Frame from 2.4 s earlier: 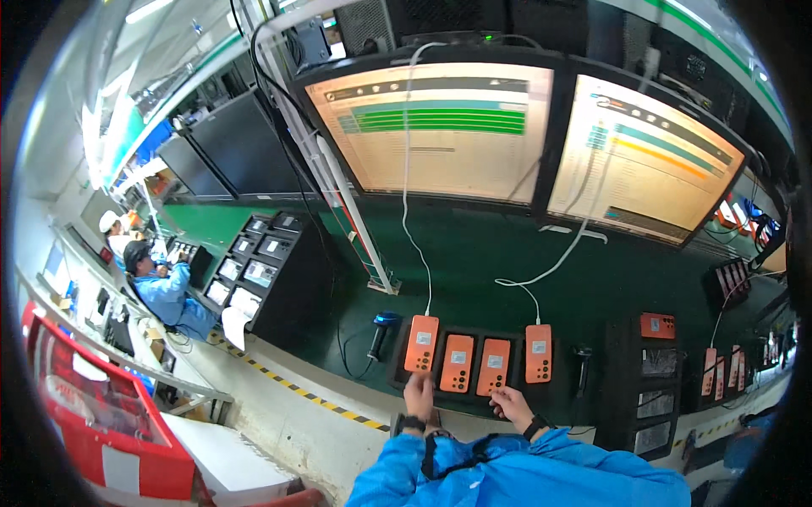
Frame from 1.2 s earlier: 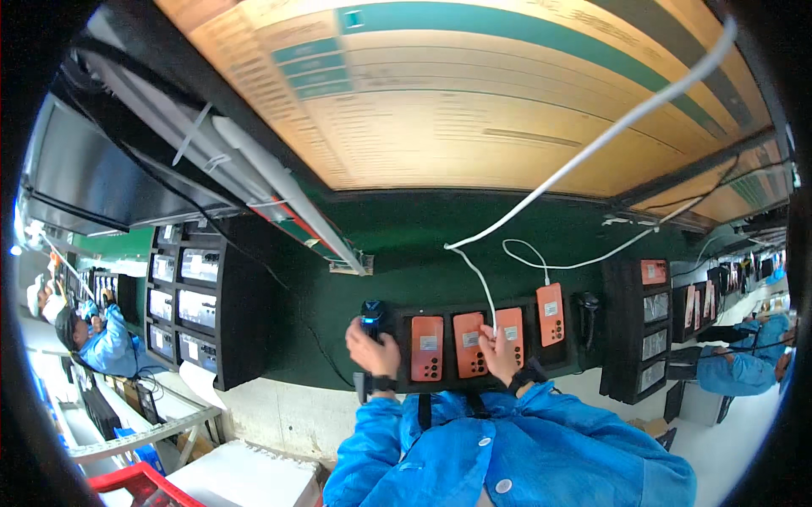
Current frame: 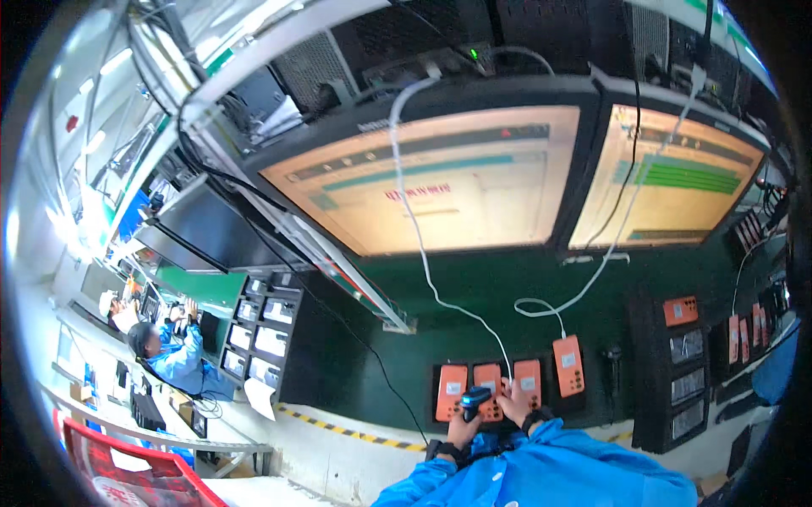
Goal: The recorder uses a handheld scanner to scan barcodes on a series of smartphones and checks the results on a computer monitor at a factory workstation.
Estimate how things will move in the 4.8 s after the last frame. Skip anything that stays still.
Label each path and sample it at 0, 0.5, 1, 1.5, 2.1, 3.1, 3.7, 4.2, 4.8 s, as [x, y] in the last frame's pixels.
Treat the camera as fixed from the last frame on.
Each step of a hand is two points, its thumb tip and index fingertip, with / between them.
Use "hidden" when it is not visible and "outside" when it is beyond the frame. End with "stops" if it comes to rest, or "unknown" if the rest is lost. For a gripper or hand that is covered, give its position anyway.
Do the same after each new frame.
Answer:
orange smartphone: [488, 387] [488, 387] [488, 387] [497, 403] [498, 401] [486, 377] stops
blue and black barcode scanner: [473, 403] [472, 401] [403, 368] stops
black barcode scanner: [613, 365] [613, 365] [613, 365] [613, 365] [613, 365] [609, 363] [555, 391] [565, 392] [611, 368]
white USB cable: [421, 247] [447, 241] [461, 243] [421, 274] [397, 276] [419, 268] stops
white USB cable: [606, 260] [606, 260] [606, 260] [606, 260] [606, 260] [606, 260] [606, 260] [606, 260] [651, 258]
left hand: [481, 415]/[475, 416] [478, 417]/[472, 419] [416, 378]/[405, 366] [496, 406]/[498, 398] [493, 399]/[493, 391] [511, 414]/[509, 405] [526, 416]/[518, 392] [532, 412]/[524, 392] [533, 385]/[527, 372]
right hand: [497, 397]/[502, 380] [496, 392]/[505, 387] [494, 384]/[509, 382] [504, 392]/[504, 389] [511, 394]/[513, 385] [602, 372]/[613, 370] [554, 409]/[557, 395] [565, 402]/[567, 394] [596, 361]/[588, 363]

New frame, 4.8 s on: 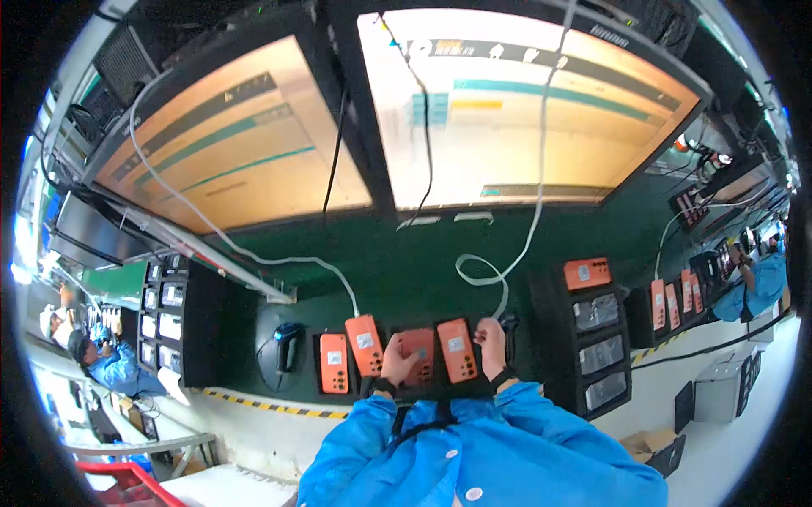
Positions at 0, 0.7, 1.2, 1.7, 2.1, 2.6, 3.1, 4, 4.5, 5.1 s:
orange smartphone: [415, 355] [422, 372] [411, 334] [413, 346] stops
white USB cable: [537, 215] [483, 245] [390, 255] [390, 255] [390, 255] [390, 255] [390, 255] [390, 255] [390, 255] hidden
white USB cable: [672, 222] [672, 222] [672, 222] [672, 222] [672, 222] [672, 222] [672, 222] [672, 222] [680, 205] [685, 199]
left hand: [418, 352]/[411, 338] [430, 370]/[431, 363] [429, 348]/[421, 332] [513, 451]/[516, 444] [604, 471]/[606, 465] [675, 393]/[675, 386] [693, 344]/[690, 336] [684, 313]/[680, 307] [654, 293]/[648, 287] [664, 305]/[661, 296]
right hand: [488, 325]/[480, 327] [434, 363]/[433, 357] [508, 424]/[510, 419] [481, 503]/[481, 500] [555, 501]/[551, 500] [627, 451]/[623, 451] [675, 386]/[671, 387] [696, 291]/[698, 281] [688, 286]/[688, 275] [679, 271]/[673, 280]

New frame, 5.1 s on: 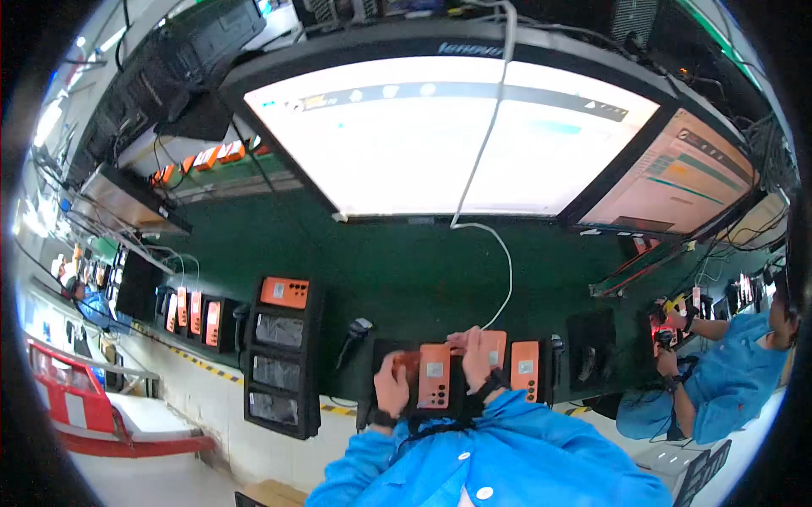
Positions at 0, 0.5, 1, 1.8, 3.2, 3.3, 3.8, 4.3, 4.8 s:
white USB cable: [457, 215] [470, 222] [460, 211] [436, 196] [428, 221] [430, 223] [446, 196] [424, 191] [400, 192]
gray and black barcode scanner: [355, 337] [358, 334] [374, 384] [411, 399] [422, 389] [424, 390] [352, 349] [358, 341] [358, 341]
left hand: [403, 368]/[401, 353] [357, 353]/[343, 338] [379, 398]/[372, 395] [418, 416]/[408, 413] [426, 407]/[417, 399] [429, 405]/[420, 397] [356, 365]/[349, 351] [416, 373]/[414, 359] [438, 384]/[434, 375]
right hand: [473, 330]/[459, 340] [443, 380]/[450, 372] [435, 381]/[439, 364] [438, 377]/[436, 366] [446, 382]/[444, 356] [446, 383]/[446, 356] [437, 369]/[446, 366] [446, 358]/[443, 362] [450, 368]/[446, 364]

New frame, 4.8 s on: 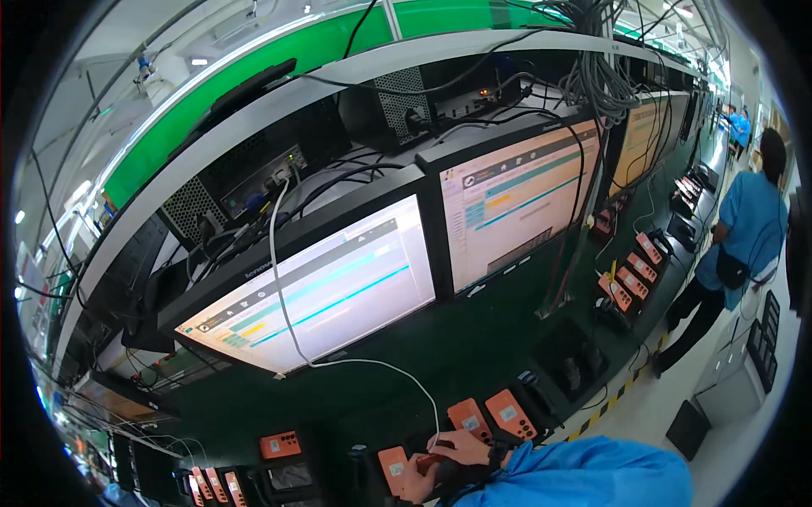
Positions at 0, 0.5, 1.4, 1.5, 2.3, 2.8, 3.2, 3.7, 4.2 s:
orange smartphone: [468, 421] [468, 421] [478, 433] [478, 427] [462, 452] [463, 456] [451, 447] [466, 460] [494, 478]
white USB cable: [298, 349] [287, 368] [374, 384] stops
thin black cable: hidden hidden [471, 360] [472, 363] hidden hidden hidden [483, 410] [508, 399]
left hand: [435, 465]/[428, 459] [442, 467]/[436, 462] [454, 445]/[437, 431] [489, 449]/[468, 431] [473, 461]/[469, 458] [473, 461]/[475, 453] [470, 457]/[450, 447] [473, 455]/[471, 456] [500, 470]/[495, 471]
right hand: [434, 449]/[431, 447] [436, 456]/[432, 453] [472, 382]/[474, 399] [476, 379]/[478, 401] [505, 408]/[494, 418] [482, 431]/[478, 438] [484, 429]/[482, 438] [485, 429]/[483, 437] [517, 425]/[523, 416]

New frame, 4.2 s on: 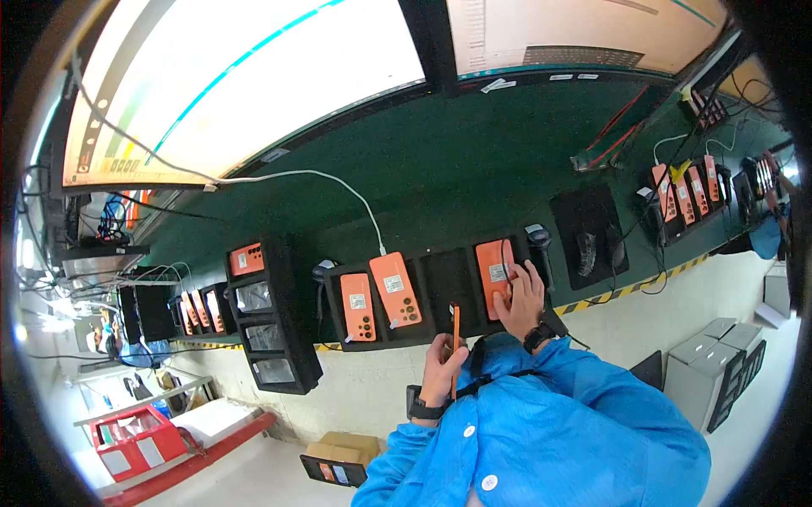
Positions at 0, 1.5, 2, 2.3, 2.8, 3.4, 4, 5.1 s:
orange smartphone: [455, 351] [415, 444] [417, 456] [420, 462] [417, 463] [397, 399] [397, 400] [442, 297]
black barcode scanner: [539, 245] [539, 245] [539, 245] [539, 245] [539, 245] [539, 245] [539, 245] [510, 296]
left hand: [464, 348]/[460, 342] [422, 472]/[416, 411] [427, 473]/[412, 423] [428, 476]/[411, 431] [425, 473]/[406, 432] [403, 426]/[409, 388] [397, 421]/[410, 383] [425, 282]/[461, 301]
right hand: [505, 292]/[515, 284] [508, 287]/[515, 274] [507, 287]/[515, 272] [507, 287]/[516, 271] [506, 286]/[516, 272] [507, 284]/[516, 272] [509, 284]/[516, 272] [512, 312]/[518, 290]

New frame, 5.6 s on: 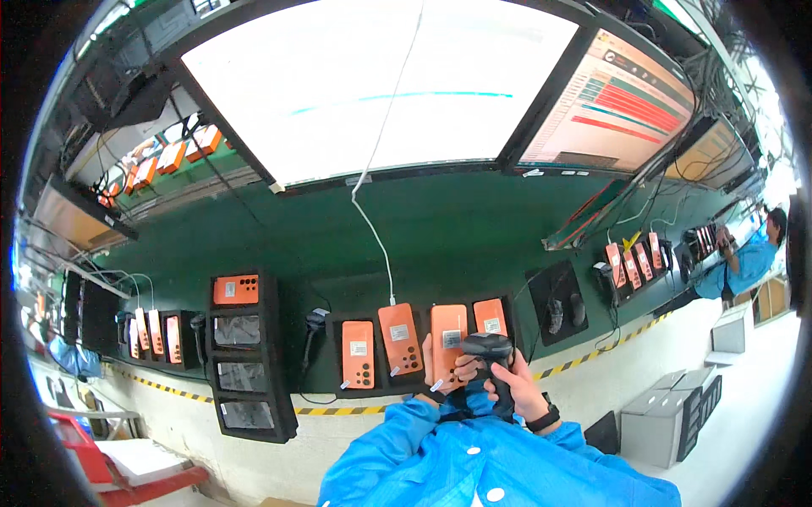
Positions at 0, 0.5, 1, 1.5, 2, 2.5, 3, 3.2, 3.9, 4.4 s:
orange smartphone: [449, 343] [449, 350] [448, 349] [449, 349] [453, 350] [451, 351] [446, 356] [444, 360] [436, 374] [438, 372]
black barcode scanner: [491, 356] [489, 361] [491, 359] [491, 361] [494, 363] [492, 360] [488, 366] [485, 370] [474, 379] [475, 376]
left hand: [428, 335]/[466, 336] [428, 344]/[467, 352] [428, 339]/[466, 340] [429, 339]/[467, 343] [438, 344]/[470, 356] [427, 341]/[470, 347] [423, 349]/[462, 360] [420, 352]/[457, 364] [411, 365]/[454, 370] [414, 365]/[452, 372]
right hand: [494, 367]/[498, 348] [492, 374]/[495, 356] [496, 371]/[498, 355] [496, 372]/[498, 355] [499, 374]/[501, 359] [498, 370]/[499, 357] [493, 378]/[493, 365] [491, 380]/[490, 365] [481, 388]/[478, 376] [484, 385]/[482, 370]

